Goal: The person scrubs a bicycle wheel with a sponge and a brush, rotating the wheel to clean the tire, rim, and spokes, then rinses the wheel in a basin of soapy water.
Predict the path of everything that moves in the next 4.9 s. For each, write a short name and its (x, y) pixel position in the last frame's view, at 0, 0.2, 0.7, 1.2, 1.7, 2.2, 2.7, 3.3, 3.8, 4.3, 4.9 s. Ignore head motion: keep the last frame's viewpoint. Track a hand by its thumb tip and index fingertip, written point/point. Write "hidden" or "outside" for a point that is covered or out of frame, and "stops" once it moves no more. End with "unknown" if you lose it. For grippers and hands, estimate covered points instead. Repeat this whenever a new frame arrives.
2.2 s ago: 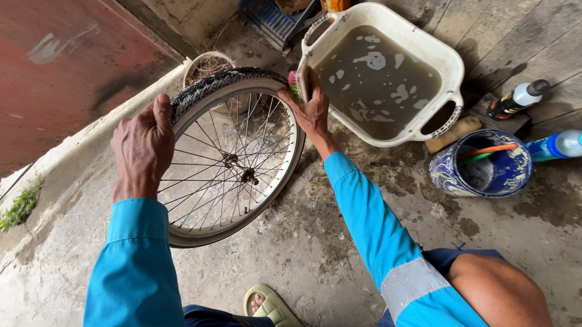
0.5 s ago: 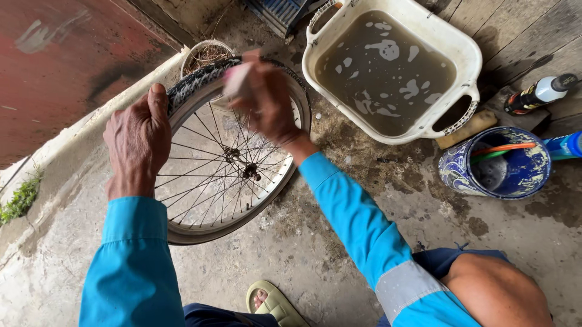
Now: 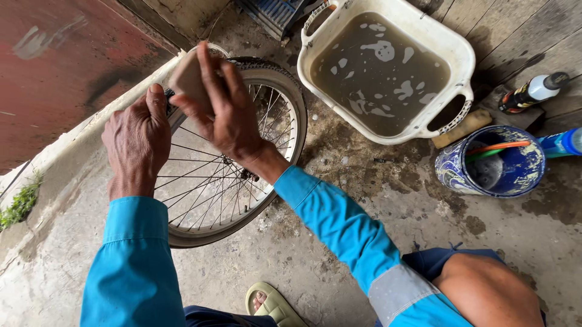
bicycle wheel: (227, 154) (227, 156) (227, 156) (226, 158) (229, 157) (230, 156) (229, 159) (226, 159) (228, 159) (227, 158) (219, 166)
scrub brush with pink and green bristles: (192, 80) (256, 67) (188, 96) (266, 84) (292, 88) (183, 104) (268, 92) (295, 100) (255, 81) (182, 117) (292, 103)
left hand: (155, 85)/(161, 109) (154, 87)/(162, 115) (155, 89)/(160, 110) (149, 91)/(159, 111) (158, 86)/(165, 109) (157, 87)/(164, 99) (158, 89)/(163, 115) (153, 92)/(160, 114) (153, 93)/(162, 118) (153, 90)/(160, 107) (129, 115)/(143, 142)
right hand: (192, 101)/(214, 55) (251, 73)/(271, 38) (186, 115)/(201, 71) (269, 79)/(271, 61) (295, 77)/(297, 63) (178, 124)/(194, 82) (272, 85)/(276, 69) (292, 80)/(300, 67) (252, 89)/(262, 61) (183, 131)/(194, 98) (297, 85)/(300, 74)

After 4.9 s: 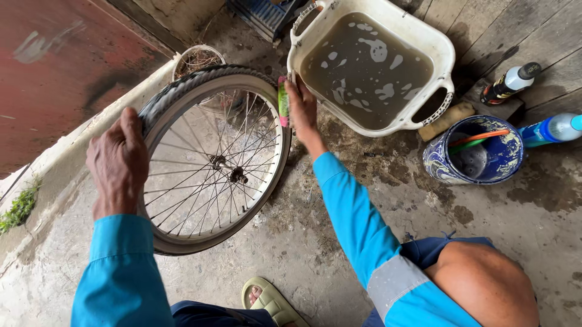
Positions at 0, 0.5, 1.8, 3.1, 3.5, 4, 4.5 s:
bicycle wheel: (214, 161) (178, 210) (222, 162) stops
scrub brush with pink and green bristles: (286, 102) (224, 134) (237, 93) (222, 91) (273, 104) (239, 101) (199, 104)
left hand: (126, 110)/(140, 138) (120, 205)/(92, 190) (175, 88)/(164, 118) (169, 84)/(158, 113) (163, 92)/(157, 119) (166, 93)/(159, 123) (168, 90)/(159, 118)
right hand: (289, 84)/(292, 74) (210, 121)/(198, 106) (229, 97)/(249, 68) (215, 101)/(223, 74) (261, 102)/(277, 78) (230, 109)/(232, 89) (197, 117)/(199, 85)

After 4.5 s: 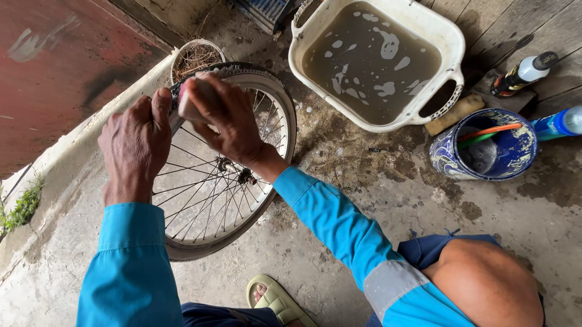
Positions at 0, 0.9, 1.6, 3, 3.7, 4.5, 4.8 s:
scrub brush with pink and green bristles: (197, 103) (228, 89) (217, 85) (216, 84) (240, 76) (266, 76) (307, 97)
left hand: (165, 89)/(157, 118) (170, 87)/(158, 120) (169, 87)/(159, 120) (179, 81)/(169, 109) (194, 75)/(184, 109) (196, 73)/(185, 105) (192, 75)/(183, 110)
right hand: (196, 116)/(197, 83) (220, 104)/(228, 78) (213, 100)/(224, 63) (214, 93)/(234, 55) (235, 89)/(250, 50) (260, 88)/(274, 60) (301, 89)/(320, 66)

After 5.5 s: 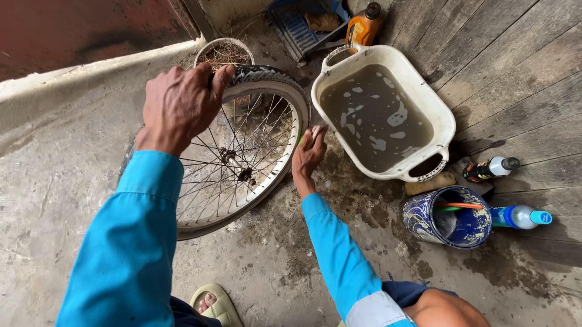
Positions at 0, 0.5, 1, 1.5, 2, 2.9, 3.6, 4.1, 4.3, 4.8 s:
bicycle wheel: (221, 153) (220, 154) (219, 156) (219, 157) (219, 156) (217, 156) (221, 155) (222, 156) (221, 158) (183, 173)
scrub brush with pink and green bristles: (312, 136) (299, 99) (289, 90) (292, 107) (299, 122) (260, 90) (239, 83) (311, 134) (304, 157) (289, 161)
left hand: (230, 68)/(206, 92) (225, 72)/(200, 97) (223, 70)/(199, 92) (223, 70)/(201, 95) (226, 72)/(204, 97) (220, 71)/(197, 95) (227, 69)/(205, 86) (230, 70)/(202, 96) (229, 76)/(201, 103) (120, 131)/(105, 152)
right hand: (309, 127)/(328, 119) (295, 102)/(316, 84) (277, 93)/(301, 74) (284, 113)/(309, 96) (291, 122)/(315, 105) (254, 98)/(277, 74) (237, 95)/(261, 64) (305, 128)/(324, 120) (303, 141)/(316, 135) (281, 155)/(280, 148)

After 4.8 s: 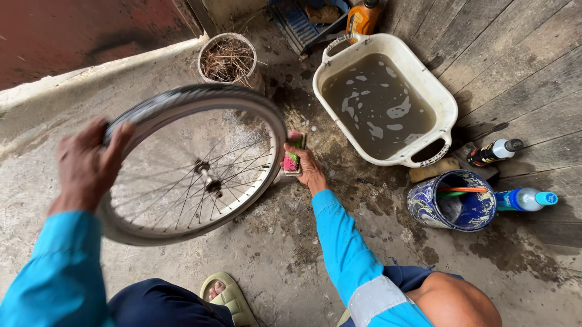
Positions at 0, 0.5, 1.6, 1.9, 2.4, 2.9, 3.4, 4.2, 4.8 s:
bicycle wheel: (191, 164) (186, 150) (223, 128) (228, 125) (225, 124) (231, 123) (225, 127) stops
scrub brush with pink and green bristles: (294, 153) (293, 95) (466, 182) (458, 212) (465, 224) (319, 68) (309, 85) (292, 87) (289, 83)
left hand: (131, 124)/(118, 145) (92, 184)/(91, 187) (219, 79)/(192, 87) (232, 74)/(204, 70) (236, 72)/(205, 76) (250, 68)/(217, 75) (230, 70)/(198, 81) (216, 69)/(184, 84) (219, 66)/(191, 78)
right hand: (286, 147)/(285, 141) (271, 104)/(281, 85) (452, 199)/(461, 193) (444, 221)/(457, 220) (441, 217)/(460, 223) (320, 93)/(318, 60) (298, 92)/(318, 74) (275, 97)/(287, 76) (270, 98)/(278, 77)

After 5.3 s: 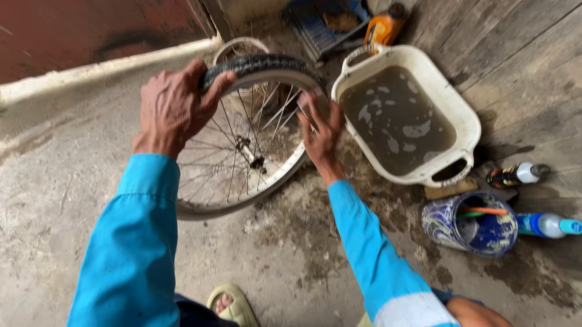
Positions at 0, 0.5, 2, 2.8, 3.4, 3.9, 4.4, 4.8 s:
scrub brush with pink and green bristles: (314, 107) (321, 106) (322, 113) (318, 149) (326, 102) (292, 77) (316, 137) (317, 130)
left hand: (234, 79)/(201, 92) (226, 68)/(208, 87) (230, 70)/(211, 94) (234, 75)/(206, 97) (224, 77)/(199, 98) stops
right hand: (298, 112)/(305, 92) (298, 106)/(305, 91) (306, 117)/(320, 99) (309, 138)/(328, 124) (315, 104)/(340, 86) (280, 95)/(295, 75) (304, 133)/(324, 115) (307, 129)/(325, 113)

